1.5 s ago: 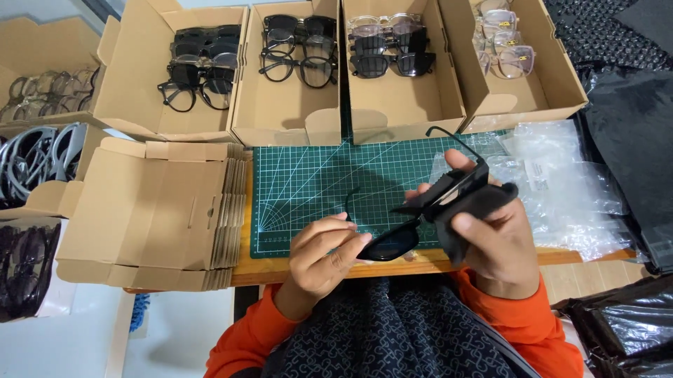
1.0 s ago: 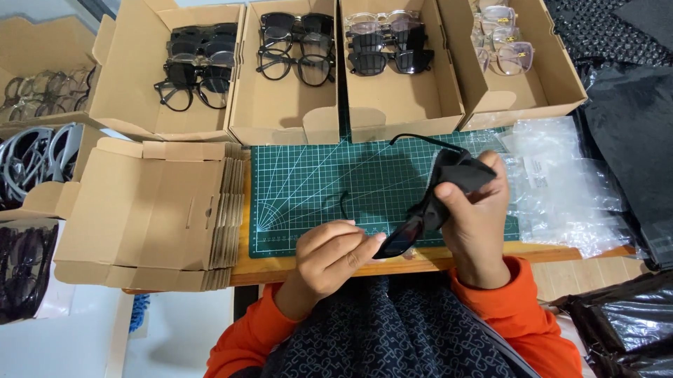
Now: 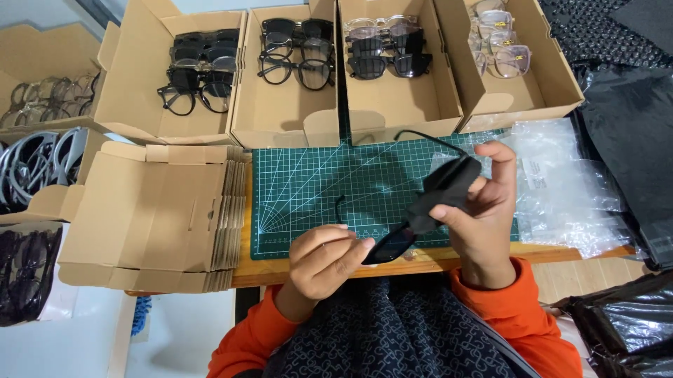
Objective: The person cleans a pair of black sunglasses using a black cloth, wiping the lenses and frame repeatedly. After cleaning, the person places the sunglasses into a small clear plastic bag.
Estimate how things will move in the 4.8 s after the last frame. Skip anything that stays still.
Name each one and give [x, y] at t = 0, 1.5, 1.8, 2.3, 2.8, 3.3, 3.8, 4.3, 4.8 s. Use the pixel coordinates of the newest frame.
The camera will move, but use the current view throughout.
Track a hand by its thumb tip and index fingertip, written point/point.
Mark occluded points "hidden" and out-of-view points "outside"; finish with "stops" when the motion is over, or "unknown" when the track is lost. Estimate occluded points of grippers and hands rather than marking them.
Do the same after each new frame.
black sunglasses: [406, 226] [419, 223] [403, 226] [402, 227] [401, 230] [401, 230] [404, 232] [408, 231] [402, 239]
black cleaning cloth: [444, 191] [456, 192] [445, 193] [444, 194] [442, 197] [443, 200] [449, 201] stops
left hand: [365, 236]/[375, 242] [375, 261]/[377, 242] [371, 258]/[372, 239] [374, 260]/[373, 240] stops
right hand: [426, 205]/[480, 151] [471, 184]/[494, 157] [428, 207]/[485, 150] [430, 208]/[492, 144] [439, 202]/[500, 145] [452, 194]/[494, 148] [464, 193]/[496, 152] [471, 191]/[500, 151] [458, 198]/[492, 159]

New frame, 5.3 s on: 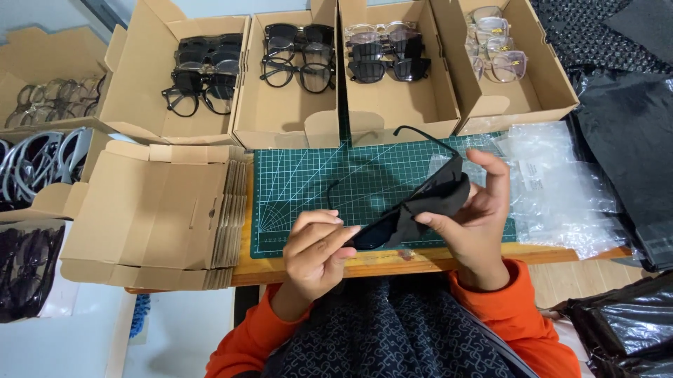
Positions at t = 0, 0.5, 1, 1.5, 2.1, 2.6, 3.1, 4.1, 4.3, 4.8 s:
black sunglasses: [395, 213] [387, 195] [412, 183] [415, 183] [419, 189] [420, 192] [411, 190] [395, 185] [396, 188] [406, 194]
black cleaning cloth: [433, 206] [423, 199] [392, 225] [389, 231] [397, 230] [402, 235] [393, 235] [389, 226] [391, 230] [386, 239]
left hand: [358, 250]/[359, 227] [354, 245]/[351, 223] [376, 240]/[373, 233] [373, 237]/[375, 239] [382, 243]/[380, 243] [387, 243]/[383, 249] [384, 244]/[380, 246] [373, 234]/[367, 243] [375, 240]/[370, 246] [373, 242]/[370, 249]
right hand: [418, 215]/[470, 155] [407, 215]/[442, 150] [394, 212]/[414, 164] [394, 216]/[414, 179] [390, 229]/[464, 157] [393, 235]/[475, 162] [388, 236]/[465, 159] [385, 232]/[453, 152] [389, 229]/[439, 152] [391, 232]/[436, 164]

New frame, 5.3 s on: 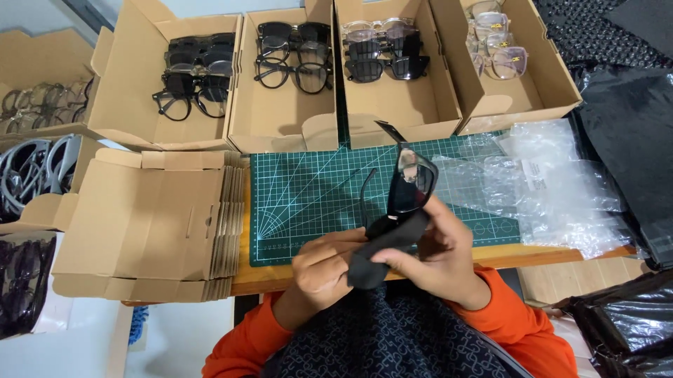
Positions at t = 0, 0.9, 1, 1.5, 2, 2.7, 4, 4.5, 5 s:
black sunglasses: [402, 200] [364, 231] [364, 230] [371, 221] [390, 230] [389, 225] [381, 224] [387, 226] [377, 225]
black cleaning cloth: [385, 245] [407, 225] [408, 222] [460, 192] [492, 179] [445, 189] [466, 185] [469, 185] [436, 192]
left hand: [377, 254]/[373, 254] [319, 227]/[335, 213] [321, 223]/[333, 212] [306, 223]/[322, 214] [345, 244]/[356, 237] [333, 238]/[348, 236] [326, 241]/[341, 232] [331, 240]/[339, 235] [324, 239]/[335, 231]
right hand: [381, 253]/[412, 186] [397, 241]/[385, 229] [398, 242]/[388, 227] [464, 203]/[487, 161] [508, 180]/[530, 151] [454, 190]/[456, 156] [474, 191]/[522, 144] [480, 185]/[521, 135] [440, 201]/[457, 146]

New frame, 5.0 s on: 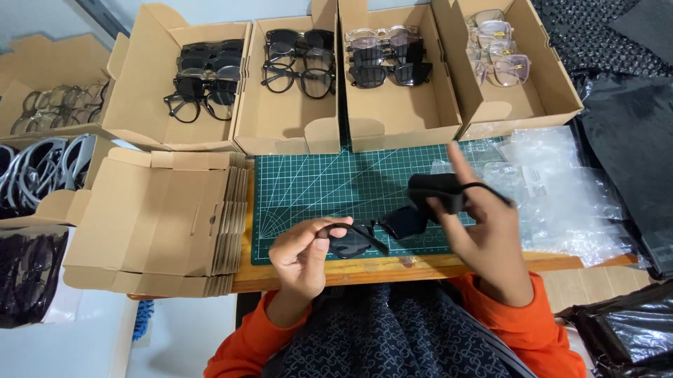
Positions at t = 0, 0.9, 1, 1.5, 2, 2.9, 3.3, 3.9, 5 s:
black sunglasses: [376, 225] [377, 204] [376, 199] [373, 199] [369, 200] [360, 199] [359, 198] [361, 199] [350, 191]
black cleaning cloth: [435, 194] [521, 207] [432, 231] [437, 222] [462, 224] [431, 224] [399, 244] [428, 230] [395, 226]
left hand: [324, 237]/[335, 230] [338, 237]/[342, 224] [348, 243]/[354, 237] [386, 256]/[378, 245] [390, 257]/[382, 245] [380, 255]/[374, 244] [374, 253]/[372, 247] [381, 256]/[373, 245] [344, 248]/[333, 230]
right hand: [439, 203]/[456, 149] [517, 231]/[580, 185] [447, 243]/[481, 199] [441, 227]/[479, 155] [479, 218]/[483, 167] [448, 224]/[444, 184] [404, 249]/[393, 211] [439, 233]/[438, 196] [412, 238]/[387, 197]

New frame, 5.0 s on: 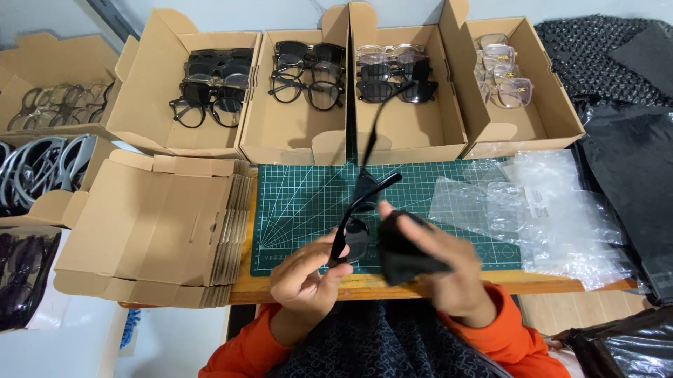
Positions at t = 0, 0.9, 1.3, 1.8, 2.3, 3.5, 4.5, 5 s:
black sunglasses: [360, 210] [377, 221] [382, 219] [383, 221] [384, 221] [379, 223] stops
black cleaning cloth: [407, 249] [372, 254] [371, 244] [358, 236] [364, 254] [364, 263] [365, 256] [364, 256]
right hand: [425, 263]/[399, 219] [371, 266]/[389, 263] [370, 257]/[361, 247] [365, 270]/[357, 265] [369, 269]/[367, 261] [373, 270]/[369, 265] stops

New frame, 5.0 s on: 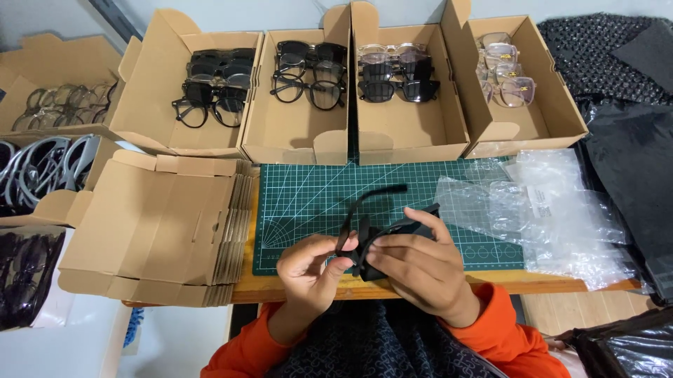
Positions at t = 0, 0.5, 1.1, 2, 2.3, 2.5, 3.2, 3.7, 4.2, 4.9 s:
black sunglasses: [381, 227] [384, 228] [379, 223] [378, 223] [378, 219] [368, 214] [358, 244] [365, 244] [363, 236] [362, 233]
black cleaning cloth: [365, 255] [366, 262] [363, 255] [362, 247] [362, 258] [360, 250] [385, 243] [377, 232] [383, 229] [393, 220]
left hand: [352, 260]/[350, 242] [355, 263]/[353, 244] [354, 256]/[349, 240] [352, 258]/[348, 242] [348, 255]/[344, 240] [340, 251]/[336, 239] [316, 252]/[320, 236] [326, 254]/[327, 238] [325, 250]/[326, 236] [318, 249]/[318, 237]
right hand: [376, 267]/[372, 262] [374, 272]/[371, 266] [370, 266]/[365, 259] [363, 265]/[358, 256] [366, 260]/[359, 249] [374, 243]/[358, 231] [398, 239]/[402, 243] [398, 228]/[397, 233] [401, 216]/[390, 216] [408, 210]/[397, 208]

